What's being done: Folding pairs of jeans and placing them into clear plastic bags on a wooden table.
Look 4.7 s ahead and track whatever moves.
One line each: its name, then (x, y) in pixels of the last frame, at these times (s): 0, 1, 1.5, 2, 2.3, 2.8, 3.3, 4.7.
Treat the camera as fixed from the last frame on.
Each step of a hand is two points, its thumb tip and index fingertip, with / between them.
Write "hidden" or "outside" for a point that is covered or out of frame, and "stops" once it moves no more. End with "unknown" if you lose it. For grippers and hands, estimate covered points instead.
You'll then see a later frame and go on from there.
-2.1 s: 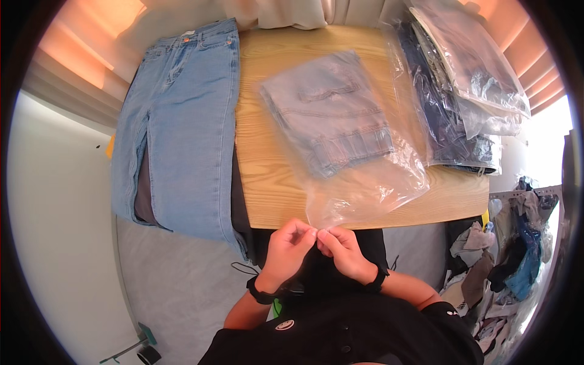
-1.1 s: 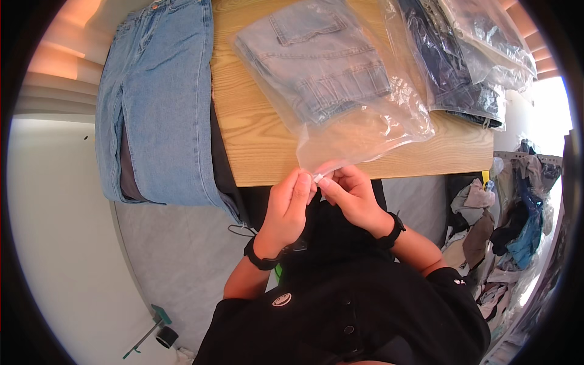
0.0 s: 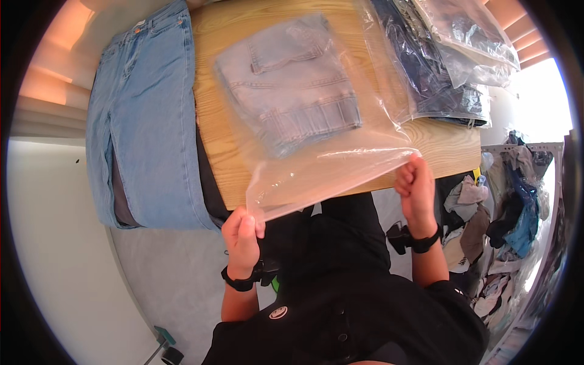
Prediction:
clear plastic bag with folded light jeans: (299, 100) (312, 134) (346, 131) outside outside outside stops
light blue jeans with tan waist patch: (144, 117) (144, 117) (144, 117) (144, 117) (144, 117) (144, 117) (144, 117) (147, 96)
left hand: (250, 212)/(260, 225) (293, 193)/(283, 165) (308, 206)/(306, 182) (323, 161)/(325, 148) (321, 160)/(323, 150) (317, 162)/(318, 153) (318, 156)/(320, 149) (140, 64)/(151, 49)
right hand: (416, 154)/(414, 170) (372, 171)/(354, 163) (431, 150)/(390, 137) (484, 9)/(480, 8) (477, 3)/(469, 2) (527, 63)/(519, 60) (430, 134)/(440, 122) (367, 157)/(369, 147)

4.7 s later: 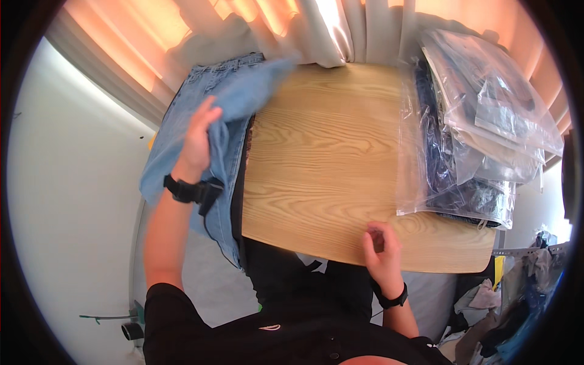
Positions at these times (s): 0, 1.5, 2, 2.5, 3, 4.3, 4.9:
light blue jeans with tan waist patch: (214, 128) (288, 199) (280, 188) (291, 185) (283, 185) (243, 173) (251, 204)
left hand: (215, 106)/(226, 95) (153, 192)/(149, 188) (157, 202)/(147, 198) (236, 251)/(251, 248) (211, 263)/(217, 261) (154, 202)/(159, 199) (152, 182)/(149, 178)
right hand: (368, 235)/(371, 226) (331, 138)/(346, 114) (360, 126)/(368, 106) (450, 202)/(427, 181) (449, 186)/(437, 175) (395, 123)/(394, 119) (437, 214)/(448, 201)

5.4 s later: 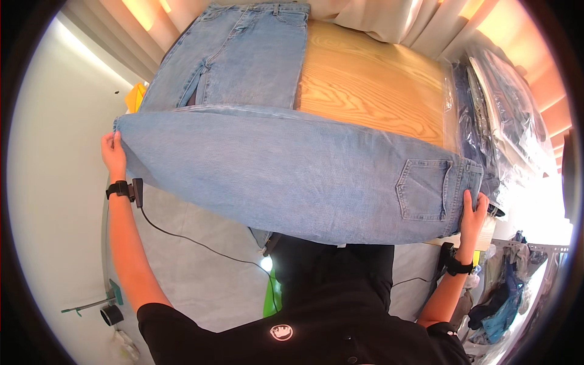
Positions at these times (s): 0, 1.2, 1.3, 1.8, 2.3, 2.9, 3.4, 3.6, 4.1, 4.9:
light blue jeans with tan waist patch: (301, 172) (307, 170) (306, 171) (318, 174) (324, 177) (350, 180) stops
left hand: (120, 131)/(117, 132) (130, 159)/(134, 162) (133, 161)/(138, 162) (134, 164)/(141, 169) (127, 148)/(134, 142) (273, 207)/(297, 169) (288, 192)/(305, 163) (314, 202)/(314, 173) (293, 179)/(291, 166) (302, 194)/(314, 180)
right hand: (468, 193)/(473, 196) (465, 217)/(464, 218) (465, 216)/(463, 218) (464, 220)/(467, 213) (449, 224)/(449, 203) (438, 215)/(431, 197) (431, 211)/(426, 194) stops

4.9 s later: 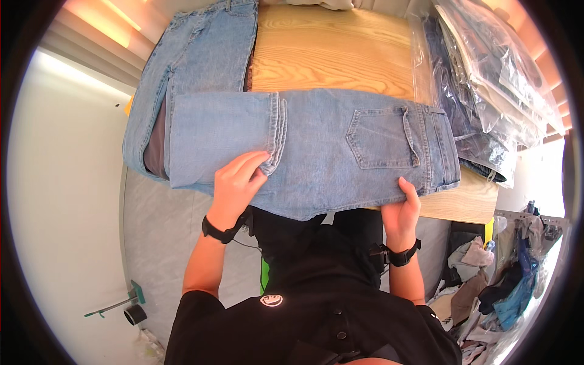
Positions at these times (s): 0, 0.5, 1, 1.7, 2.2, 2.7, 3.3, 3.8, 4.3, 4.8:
light blue jeans with tan waist patch: (312, 152) (313, 151) (312, 151) (250, 124) (257, 136) (258, 138) (284, 134) (329, 127) (335, 126) (336, 124)
left hand: (260, 170)/(267, 154) (271, 175)/(274, 162) (275, 187)/(281, 172) (319, 159)/(312, 133) (290, 195)/(280, 166) (188, 161)/(186, 156) (243, 178)/(228, 160) (295, 84)/(302, 74) (304, 84)/(304, 65) (302, 64)/(291, 65)
right hand: (406, 178)/(401, 161) (407, 178)/(403, 159) (403, 179)/(404, 161) (282, 153)/(244, 108) (276, 166)/(250, 133) (271, 177)/(249, 152) (384, 143)/(390, 118) (361, 107)/(362, 73) (372, 93)/(377, 72) (390, 86)/(387, 65)

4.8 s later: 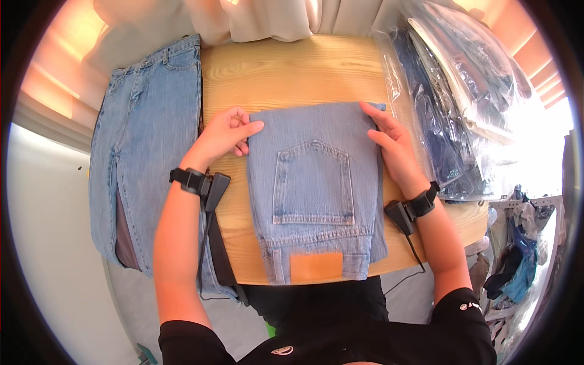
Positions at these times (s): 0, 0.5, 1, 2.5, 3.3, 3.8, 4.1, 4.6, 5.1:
left hand: (264, 124)/(251, 126) (257, 125)/(250, 128) (257, 125)/(250, 128) (240, 128)/(255, 112) (245, 128)/(246, 127) (246, 138)/(253, 129) (249, 138)/(250, 124) (247, 138)/(250, 122) (250, 143)/(255, 124)
right hand: (371, 135)/(365, 108) (371, 141)/(364, 129) (372, 142)/(364, 132) (386, 133)/(387, 117) (387, 132)/(386, 108) stops

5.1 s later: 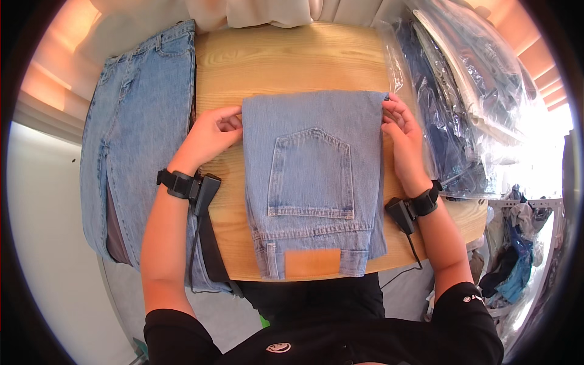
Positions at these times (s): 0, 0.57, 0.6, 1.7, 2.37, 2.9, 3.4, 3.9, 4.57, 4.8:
left hand: (243, 133)/(248, 113) (246, 185)/(255, 117) (249, 186)/(257, 115) (255, 173)/(262, 124) (243, 136)/(246, 109) (243, 137)/(252, 114) (244, 129)/(245, 103) (240, 121)/(258, 97) (240, 122)/(256, 99) (260, 138)/(256, 102)

